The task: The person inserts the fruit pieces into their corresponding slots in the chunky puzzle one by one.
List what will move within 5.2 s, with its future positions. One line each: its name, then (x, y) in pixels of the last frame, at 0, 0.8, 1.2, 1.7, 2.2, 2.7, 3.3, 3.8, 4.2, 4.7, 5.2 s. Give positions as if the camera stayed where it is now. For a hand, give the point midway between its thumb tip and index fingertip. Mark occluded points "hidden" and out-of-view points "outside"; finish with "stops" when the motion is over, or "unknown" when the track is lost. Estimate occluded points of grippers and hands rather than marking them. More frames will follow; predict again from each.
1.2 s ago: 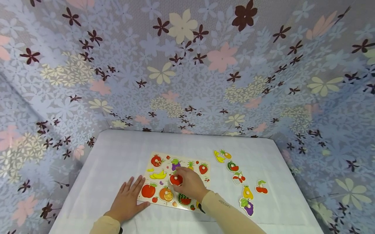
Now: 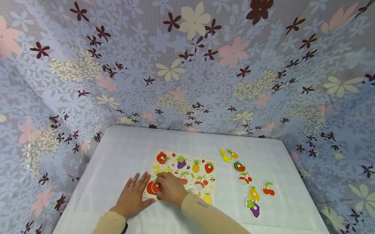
right hand: (162, 187) (162, 187) (161, 187) (162, 186) (161, 186) (162, 186) (162, 186) (161, 186) (167, 185) (193, 184) (221, 184)

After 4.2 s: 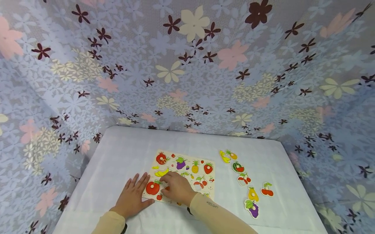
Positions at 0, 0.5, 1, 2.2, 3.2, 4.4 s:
right hand: (166, 185) (192, 185) (221, 184) (244, 180) (244, 180) (240, 179)

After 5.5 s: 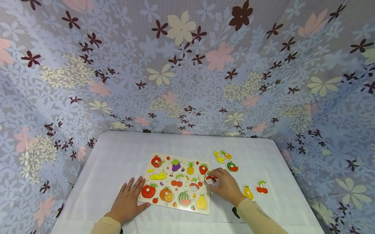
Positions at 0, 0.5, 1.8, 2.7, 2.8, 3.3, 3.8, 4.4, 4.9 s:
red and white lychee puzzle piece: (211, 179) (205, 181) (195, 185) stops
right hand: (213, 180) (207, 181) (197, 186) (197, 186) (197, 186) (197, 185) (198, 186) (207, 183) (217, 178)

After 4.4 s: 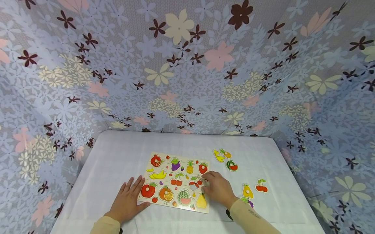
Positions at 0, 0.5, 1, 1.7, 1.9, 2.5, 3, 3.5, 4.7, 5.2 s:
right hand: (207, 182) (217, 177) (223, 173) (229, 168) (230, 167) (233, 165) (232, 165) (232, 165) (230, 168) (228, 169)

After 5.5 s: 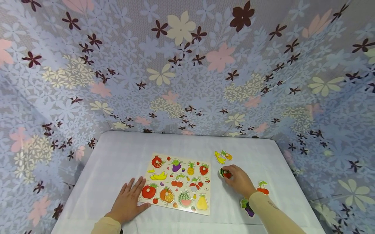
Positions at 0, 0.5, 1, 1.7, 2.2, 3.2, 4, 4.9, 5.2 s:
watermelon puzzle piece: (226, 173) (223, 175) (212, 179) (196, 191) (190, 196) (186, 199) stops
right hand: (227, 174) (224, 175) (214, 180) (198, 192) (192, 196) (189, 199) (187, 198) (192, 194) (197, 191)

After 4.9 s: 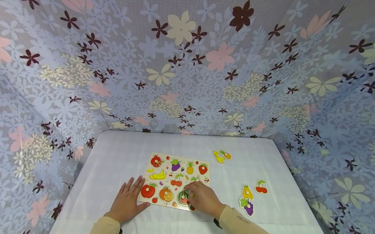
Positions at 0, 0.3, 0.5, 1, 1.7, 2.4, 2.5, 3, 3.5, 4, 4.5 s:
purple grapes puzzle piece: (247, 207) (247, 207) (247, 207) (247, 207) (247, 206) (247, 206) (246, 206) (243, 204) (241, 203) (240, 202) (231, 193)
right hand: (191, 193) (196, 190) (203, 189) (231, 195) (246, 206) (247, 204) (246, 203) (243, 202) (242, 202) (241, 200) (231, 191)

